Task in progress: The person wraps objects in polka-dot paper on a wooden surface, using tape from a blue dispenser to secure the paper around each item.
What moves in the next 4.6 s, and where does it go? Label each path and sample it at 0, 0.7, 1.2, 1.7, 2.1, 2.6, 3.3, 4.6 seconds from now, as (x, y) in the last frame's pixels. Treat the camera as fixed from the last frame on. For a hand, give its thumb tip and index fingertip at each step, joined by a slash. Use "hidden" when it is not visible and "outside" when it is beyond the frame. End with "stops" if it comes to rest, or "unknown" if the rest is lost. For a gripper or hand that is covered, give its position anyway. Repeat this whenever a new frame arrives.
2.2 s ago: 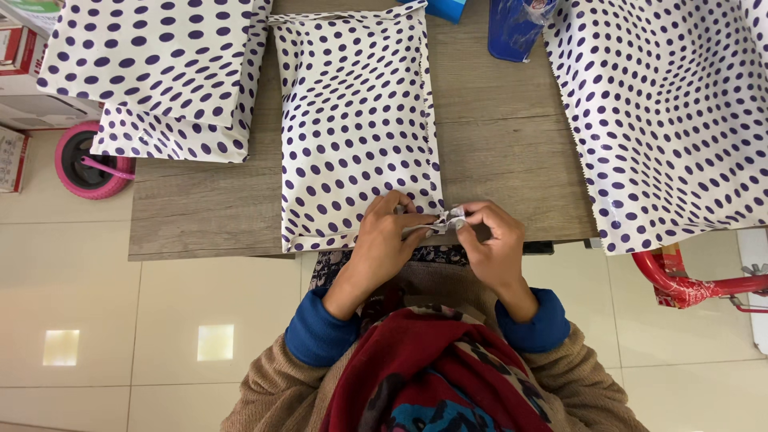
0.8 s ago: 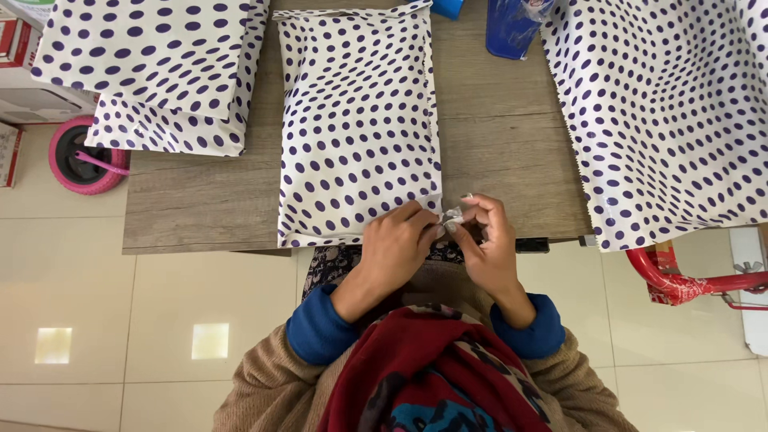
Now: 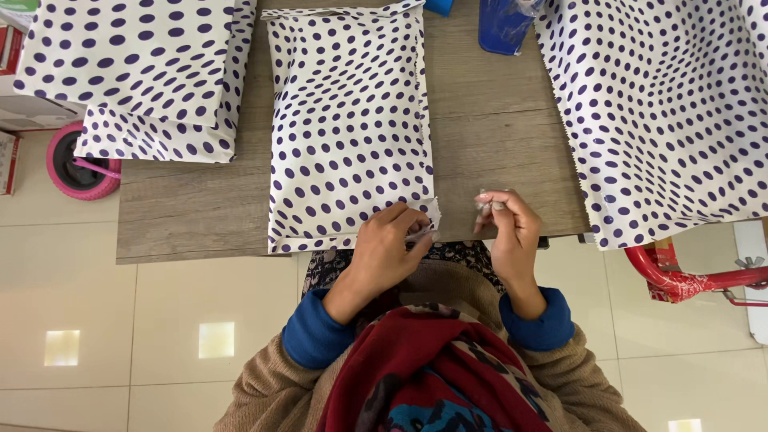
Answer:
crumpled tape and paper scrap: (485, 208) (457, 248) (457, 249) (465, 266) (461, 244) (461, 249) (453, 235) (446, 253)
left hand: (430, 232)/(427, 223) (459, 241)/(463, 239) (456, 248)/(464, 237) (456, 255)/(467, 240) (454, 242)/(456, 247) (456, 244)/(464, 242) (438, 232)/(447, 235) (453, 274)/(449, 271)
right hand: (497, 201)/(477, 196) (465, 247)/(462, 251) (480, 258)/(460, 246) (530, 291)/(460, 260) (530, 307)/(461, 241) (518, 290)/(461, 252) (493, 323)/(455, 246) (514, 327)/(462, 261)

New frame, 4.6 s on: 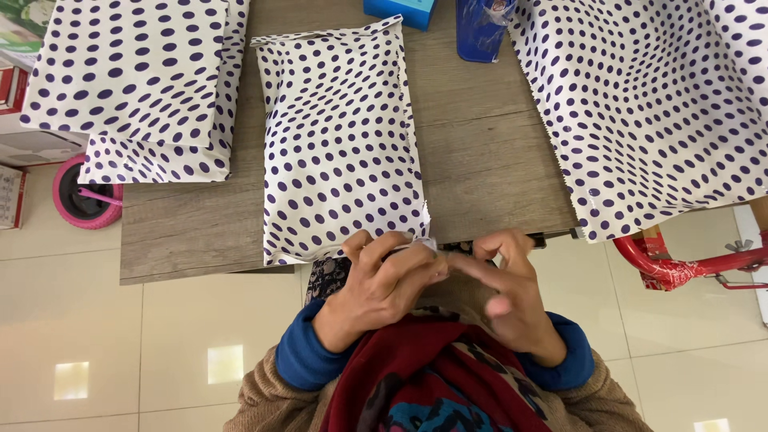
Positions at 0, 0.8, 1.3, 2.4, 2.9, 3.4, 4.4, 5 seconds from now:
polka-dot paper package: (342, 142) (342, 142) (342, 142) (338, 141) (340, 139) (337, 136) (327, 138) (326, 138)
crumpled tape and paper scrap: (432, 248) (433, 236) (465, 239) (556, 161) (532, 11) hidden hidden hidden
left hand: (441, 268)/(437, 266) (432, 237)/(434, 236) (444, 272)/(453, 256) (424, 243)/(441, 232) (429, 248)/(441, 244) (425, 253)/(433, 252) (408, 215)/(380, 168) (408, 222)/(377, 170)
right hand: (500, 313)/(449, 255) (445, 243)/(436, 233) (468, 229)/(458, 223) (561, 147)/(552, 156) (543, 13)/outside (558, 22)/(550, 6) (402, 191)/(401, 174) (399, 192)/(396, 185)

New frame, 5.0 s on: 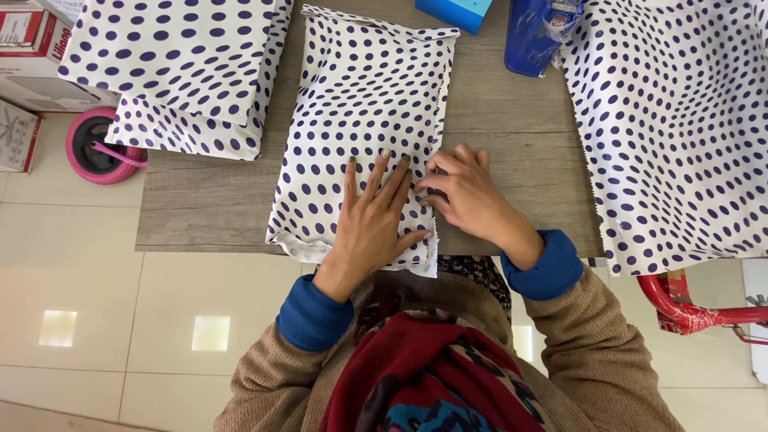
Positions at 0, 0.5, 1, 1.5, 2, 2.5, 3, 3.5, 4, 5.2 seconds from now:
polka-dot paper package: (364, 138) (365, 137) (365, 138) (364, 137) (365, 138) (367, 138) (367, 139) (372, 142) (371, 143) (387, 157)
left hand: (433, 234)/(409, 176) (433, 234)/(409, 176) (434, 235)/(409, 175) (434, 233)/(418, 176) (433, 236)/(418, 188) (437, 235)/(416, 189) (437, 235)/(415, 189) (446, 232)/(419, 188) (449, 231)/(417, 186) (451, 293)/(455, 233)
right hand: (426, 201)/(425, 194) (426, 201)/(427, 193) (424, 201)/(428, 187) (436, 189)/(439, 189) (432, 198)/(437, 189) (432, 198)/(441, 194) (434, 203)/(441, 200) (442, 211)/(448, 204) (444, 213)/(448, 211) (462, 159)/(467, 139)

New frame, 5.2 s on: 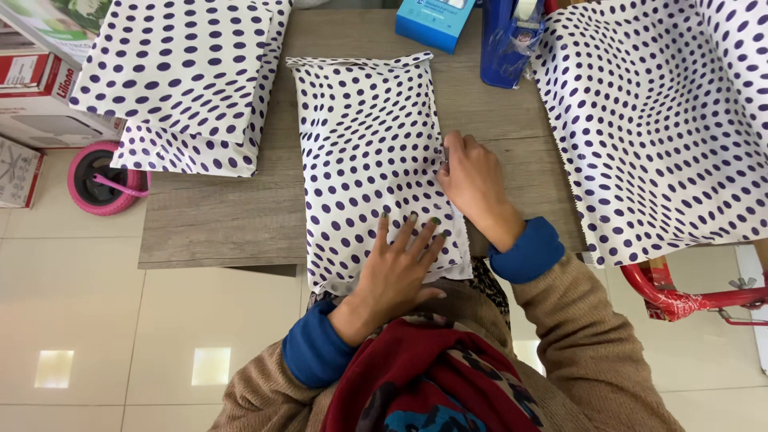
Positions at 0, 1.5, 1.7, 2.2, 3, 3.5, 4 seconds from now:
left hand: (444, 297)/(443, 238) (452, 228)/(427, 176) (450, 229)/(427, 180) (447, 236)/(427, 187) (452, 239)/(428, 187) (454, 232)/(427, 195) (466, 226)/(440, 170)
right hand: (447, 170)/(450, 151) (437, 139)/(442, 140) (441, 142)/(440, 136) (438, 152)/(440, 138) (445, 139)/(442, 137) (442, 146)/(441, 146) (442, 154)/(438, 147)

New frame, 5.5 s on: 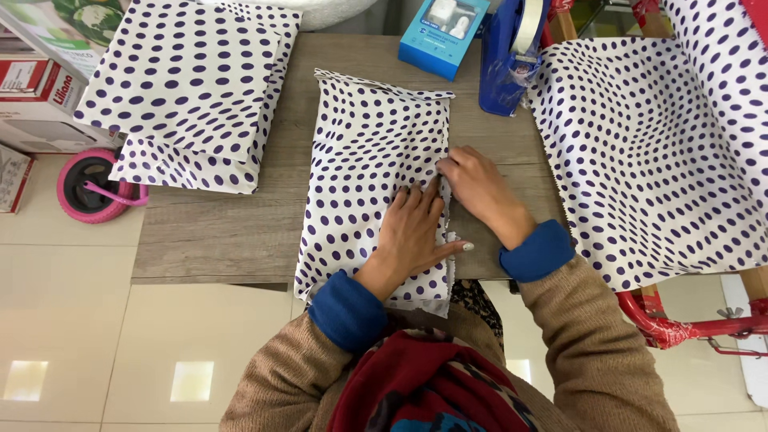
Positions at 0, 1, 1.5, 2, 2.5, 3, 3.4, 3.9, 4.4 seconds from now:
torn tape and paper scrap: hidden hidden hidden (450, 165) (446, 160) (453, 159) (459, 166) (486, 162) (458, 180)
left hand: (471, 249)/(433, 204) (470, 249)/(434, 206) (471, 250)/(435, 208) (466, 242)/(436, 201) (476, 233)/(448, 169) (473, 224)/(444, 167) (476, 222)/(449, 163) (479, 224)/(448, 165) (479, 229)/(452, 170)
right hand: (441, 173)/(443, 173) (440, 172)/(440, 168) (443, 165)/(444, 163) (450, 170)/(457, 165) (445, 159)/(459, 156) (461, 161)/(458, 157) (459, 166)/(460, 162) (484, 159)/(481, 157) (457, 181)/(463, 176)

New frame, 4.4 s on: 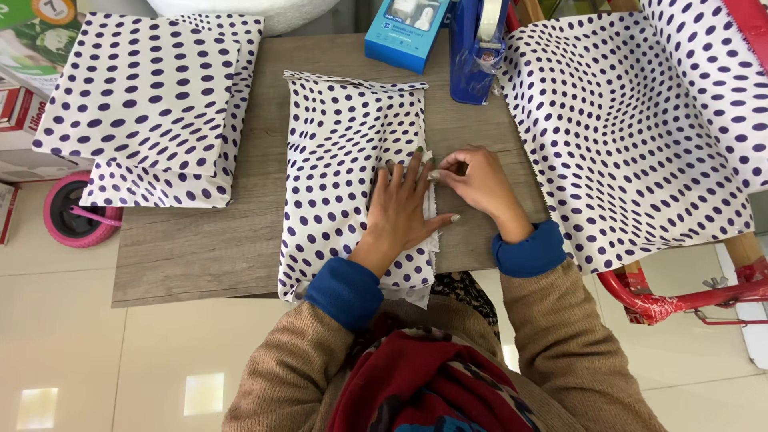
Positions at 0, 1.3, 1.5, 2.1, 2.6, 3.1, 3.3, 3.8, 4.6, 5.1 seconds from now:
polka-dot paper package: (356, 187) (355, 188) (357, 187) (369, 181) (369, 181) (361, 185) (356, 189) (319, 204) (356, 212) (368, 192)
torn tape and paper scrap: (434, 175) (487, 130) (501, 89) (528, 49) hidden hidden hidden hidden hidden hidden
left hand: (459, 222)/(428, 165) (458, 219)/(426, 162) (460, 221)/(427, 162) (419, 284)/(406, 250) (345, 287)/(351, 274) (305, 269)/(307, 272) (281, 256)/(276, 259) (250, 276)/(257, 303) (317, 283)/(276, 249) outside/(244, 337)
right hand: (434, 176)/(440, 170) (488, 135)/(491, 133) (512, 93)/(522, 85) (540, 52)/(529, 68) (525, 54)/(522, 57) (519, 62)/(522, 67) (537, 52)/(535, 45) (415, 101)/(421, 88) (465, 117)/(464, 116) (467, 132)/(471, 114)

